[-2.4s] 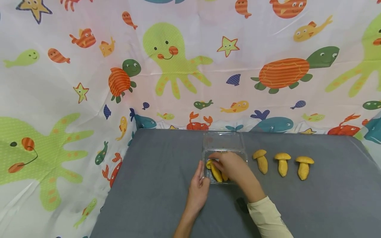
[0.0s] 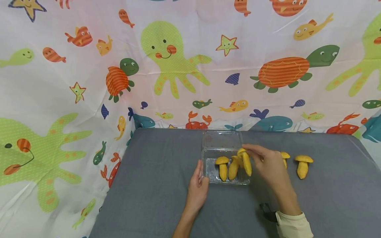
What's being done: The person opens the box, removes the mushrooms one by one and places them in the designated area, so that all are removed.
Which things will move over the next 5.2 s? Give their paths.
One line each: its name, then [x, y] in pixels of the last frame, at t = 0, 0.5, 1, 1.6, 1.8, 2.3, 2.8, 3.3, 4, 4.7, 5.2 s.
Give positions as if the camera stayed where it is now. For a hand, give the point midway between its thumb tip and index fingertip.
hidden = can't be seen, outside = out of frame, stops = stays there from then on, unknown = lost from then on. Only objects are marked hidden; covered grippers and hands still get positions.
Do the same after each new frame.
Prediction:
yellow toy mushroom: [245, 161] [261, 165] [266, 172] [266, 181] [266, 183] [266, 188] stops
right hand: [246, 149] [260, 153] [266, 159] [265, 167] [265, 170] [264, 175] [264, 175] [266, 174] [257, 164] [234, 159] [224, 160]

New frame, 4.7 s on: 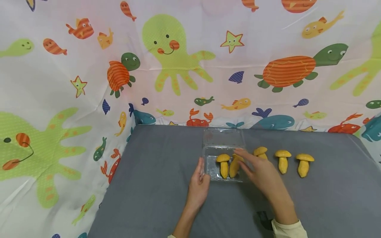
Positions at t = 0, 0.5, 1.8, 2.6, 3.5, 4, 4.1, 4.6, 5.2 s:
yellow toy mushroom: [224, 165] [224, 165] [224, 167] [233, 164] [264, 168] [279, 175] [282, 177] [288, 183] [290, 186]
right hand: [237, 157] [226, 158] [224, 159] [232, 155] [263, 159] [280, 166] [281, 168] [286, 174] [287, 177]

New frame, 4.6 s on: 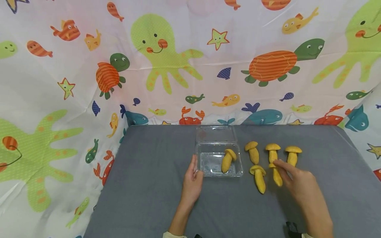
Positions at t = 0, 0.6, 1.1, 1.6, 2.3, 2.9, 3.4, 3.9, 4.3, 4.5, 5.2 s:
yellow toy mushroom: [276, 174] [278, 176] [279, 180] [280, 183] [274, 181] stops
right hand: [275, 166] [277, 169] [277, 171] [275, 175] [282, 171] [265, 160] [249, 155] [233, 155] [229, 154] stops

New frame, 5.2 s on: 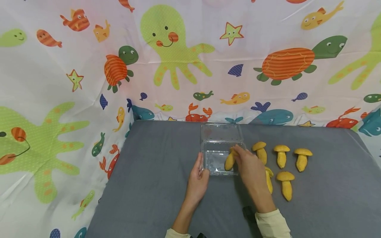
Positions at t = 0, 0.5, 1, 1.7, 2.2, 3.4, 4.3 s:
yellow toy mushroom: [230, 160] [234, 161] [236, 158] [256, 157] [279, 160] [308, 178] [307, 183]
right hand: [235, 152] [236, 150] [237, 149] [259, 148] [283, 152] [315, 169] [311, 172]

